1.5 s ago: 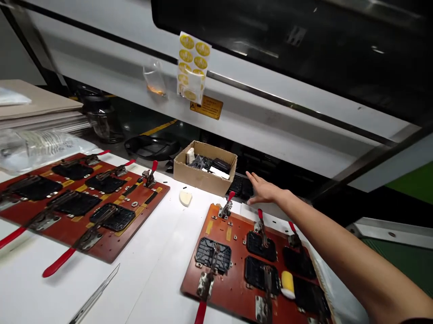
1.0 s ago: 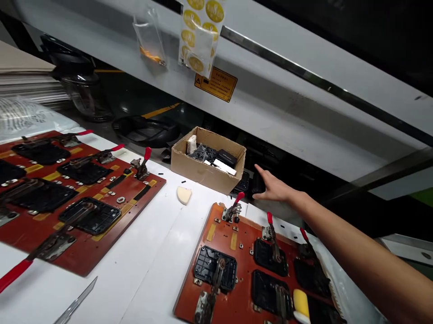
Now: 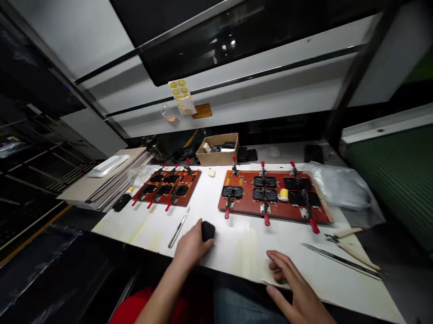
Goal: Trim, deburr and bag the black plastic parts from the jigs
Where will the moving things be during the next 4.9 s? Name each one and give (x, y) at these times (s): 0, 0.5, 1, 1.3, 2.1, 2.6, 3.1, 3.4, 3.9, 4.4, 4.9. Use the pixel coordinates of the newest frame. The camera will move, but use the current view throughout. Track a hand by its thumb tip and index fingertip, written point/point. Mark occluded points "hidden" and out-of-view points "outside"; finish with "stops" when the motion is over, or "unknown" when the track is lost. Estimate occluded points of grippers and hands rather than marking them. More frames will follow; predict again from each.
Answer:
black plastic cover: (208, 231) (209, 226) (249, 267) (261, 271) (271, 283) (276, 283) (272, 280) (274, 279) (271, 274) (271, 264) (270, 270)
black plastic cover: (218, 220) (213, 226) (208, 231) stops
white-handled trimming knife: (340, 260) (326, 254) (288, 287) (286, 296) (288, 261) (296, 278) (298, 270) (291, 275) (305, 318) (303, 301) (295, 285)
left hand: (209, 243)/(201, 223) (211, 234)/(204, 221) (261, 289)/(248, 250) (274, 295)/(266, 256) (291, 316)/(276, 267) (296, 319)/(282, 272) (289, 309)/(275, 267) (291, 312)/(278, 268) (289, 312)/(275, 269) (263, 261)/(251, 241) (271, 291)/(273, 256)
right hand: (269, 286)/(265, 255) (332, 253)/(315, 246) (301, 291)/(279, 272) (295, 299)/(273, 276) (293, 265)/(278, 252) (281, 271)/(293, 286) (281, 267)/(287, 285) (274, 275)/(284, 284) (292, 316)/(272, 300) (285, 290)/(281, 284) (300, 291)/(280, 269)

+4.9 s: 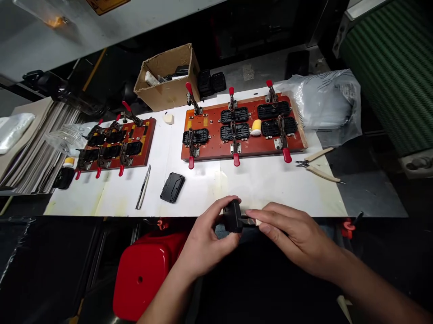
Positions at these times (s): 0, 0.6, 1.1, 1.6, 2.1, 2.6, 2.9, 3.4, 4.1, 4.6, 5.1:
black plastic cover: (233, 216) (235, 218) (244, 220) (273, 184) (278, 182) stops
black plastic cover: (173, 187) (173, 187) (173, 187) (171, 186) (199, 200) (223, 213) (223, 213) (225, 217) (237, 227) (238, 207) (233, 214)
white-handled trimming knife: (258, 222) (257, 232) (267, 217) (298, 175) (258, 207) (247, 230) (246, 230) (248, 223) (271, 200) (273, 216) (260, 220)
left hand: (236, 231)/(238, 200) (237, 238)/(242, 204) (252, 239)/(245, 203) (184, 188)/(166, 176) (203, 210)/(194, 184) (230, 228)/(226, 198) (229, 229)/(225, 199) (231, 233)/(230, 202) (237, 240)/(244, 209) (234, 217)/(220, 189) (236, 229)/(236, 198)
right hand: (263, 228)/(244, 212) (263, 231)/(243, 216) (249, 231)/(254, 222) (284, 179)/(291, 169) (264, 213)/(248, 197) (255, 235)/(235, 219) (254, 234)/(235, 222) (256, 218)/(239, 206) (255, 201)/(261, 215) (248, 219)/(249, 215) (266, 226)/(247, 209)

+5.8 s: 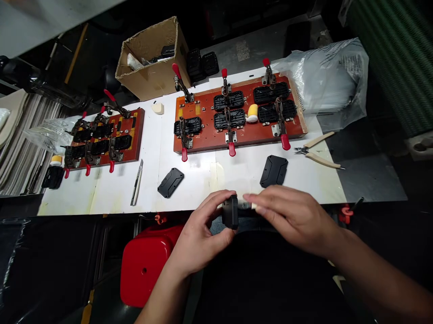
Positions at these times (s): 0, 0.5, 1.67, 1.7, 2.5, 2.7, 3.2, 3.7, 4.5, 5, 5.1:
black plastic cover: (230, 212) (224, 189) (262, 172) stops
black plastic cover: (170, 183) (170, 183) (169, 181) (170, 182) (231, 205) (232, 206) (245, 224) (239, 200) (237, 206) stops
white-handled trimming knife: (254, 206) (286, 185) (292, 176) (292, 176) (255, 218) (255, 219) (267, 180) (269, 214) (259, 198) (259, 220) (258, 220)
left hand: (233, 229)/(237, 196) (234, 194)/(219, 176) (176, 185)/(166, 171) (179, 187)/(169, 171) (233, 221)/(238, 190) (233, 221)/(238, 191) (241, 238)/(252, 203) (230, 202)/(221, 177) (239, 221)/(245, 189) (235, 222)/(244, 188) (235, 222)/(243, 188)
right hand: (261, 204)/(245, 192) (271, 185)/(267, 184) (290, 184)/(284, 167) (291, 184)/(282, 167) (260, 221)/(240, 209) (261, 222)/(241, 210) (269, 185)/(257, 176) (249, 219)/(251, 210) (265, 206)/(250, 193) (266, 224)/(248, 207) (265, 225)/(247, 208)

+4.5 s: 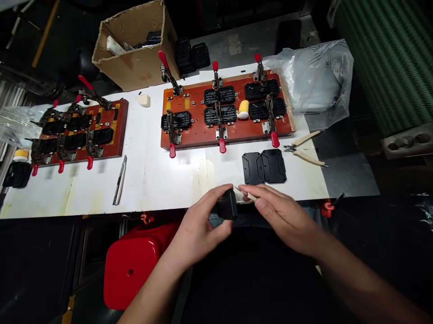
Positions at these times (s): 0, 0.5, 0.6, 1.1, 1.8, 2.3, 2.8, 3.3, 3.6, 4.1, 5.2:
black plastic cover: (227, 204) (226, 204) (225, 203) (235, 218) (240, 201) (225, 175) (204, 176) stops
white-handled trimming knife: (249, 195) (248, 217) (248, 217) (273, 188) (282, 186) (281, 169) (285, 164) (275, 161) stops
yellow and white sponge: (243, 110) (243, 110) (243, 110) (243, 110) (243, 110) (243, 110) (243, 110) (243, 106) (257, 178) (260, 188) (254, 168)
left hand: (229, 219)/(235, 187) (224, 220)/(234, 186) (224, 220)/(233, 185) (236, 234)/(246, 198) (233, 201)/(232, 191) (221, 184)/(213, 173) (241, 194)/(241, 169) (254, 191)/(251, 159) (252, 191)/(245, 162) (254, 193)/(246, 163) (254, 194)/(248, 165)
right hand: (254, 204)/(240, 191) (255, 222)/(237, 205) (254, 222)/(237, 206) (256, 196)/(253, 188) (265, 181)/(258, 175) (271, 174)/(271, 161) (285, 165)/(283, 150) (242, 118)/(244, 102) (262, 183)/(255, 170) (260, 185)/(251, 179) (251, 169)/(254, 163)

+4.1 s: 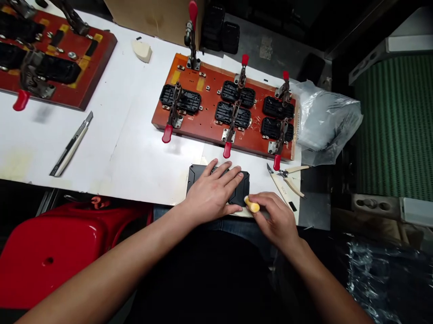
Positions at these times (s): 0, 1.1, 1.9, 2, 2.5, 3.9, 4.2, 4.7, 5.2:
yellow and white sponge: (252, 204) (251, 183) (255, 181) (255, 200) (265, 200) (229, 194) (231, 182) (231, 183) (233, 177)
left hand: (243, 207)/(244, 175) (242, 209)/(245, 177) (242, 208)/(246, 178) (242, 209)/(246, 178) (244, 207)/(248, 178) (223, 205)/(224, 167) stops
right hand: (252, 201)/(247, 194) (248, 183)/(253, 178) (253, 193)/(256, 189) (252, 196)/(253, 191) (260, 207)/(265, 199) (225, 189)/(230, 185) (225, 181)/(235, 179) (226, 180)/(234, 178) (233, 187)/(235, 185)

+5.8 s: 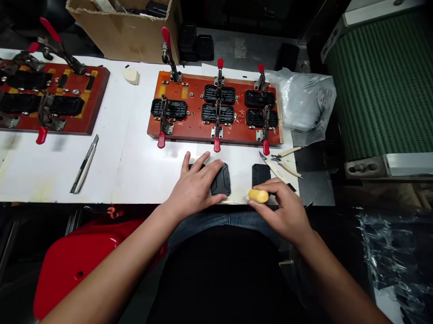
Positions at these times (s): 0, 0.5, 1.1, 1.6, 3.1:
black plastic cover: (221, 179) (242, 176) stops
black plastic cover: (195, 171) (197, 182) (195, 188) stops
yellow and white sponge: (258, 195) (221, 189) (203, 195) (197, 178) (210, 199)
left hand: (228, 195)/(228, 164) (205, 205)/(200, 167) (200, 199)/(195, 169) (202, 203)/(192, 176) (204, 203)/(196, 177)
right hand: (250, 200)/(254, 191) (222, 193)/(217, 182) (201, 191)/(196, 189) (196, 185)/(194, 179) (209, 192)/(200, 189)

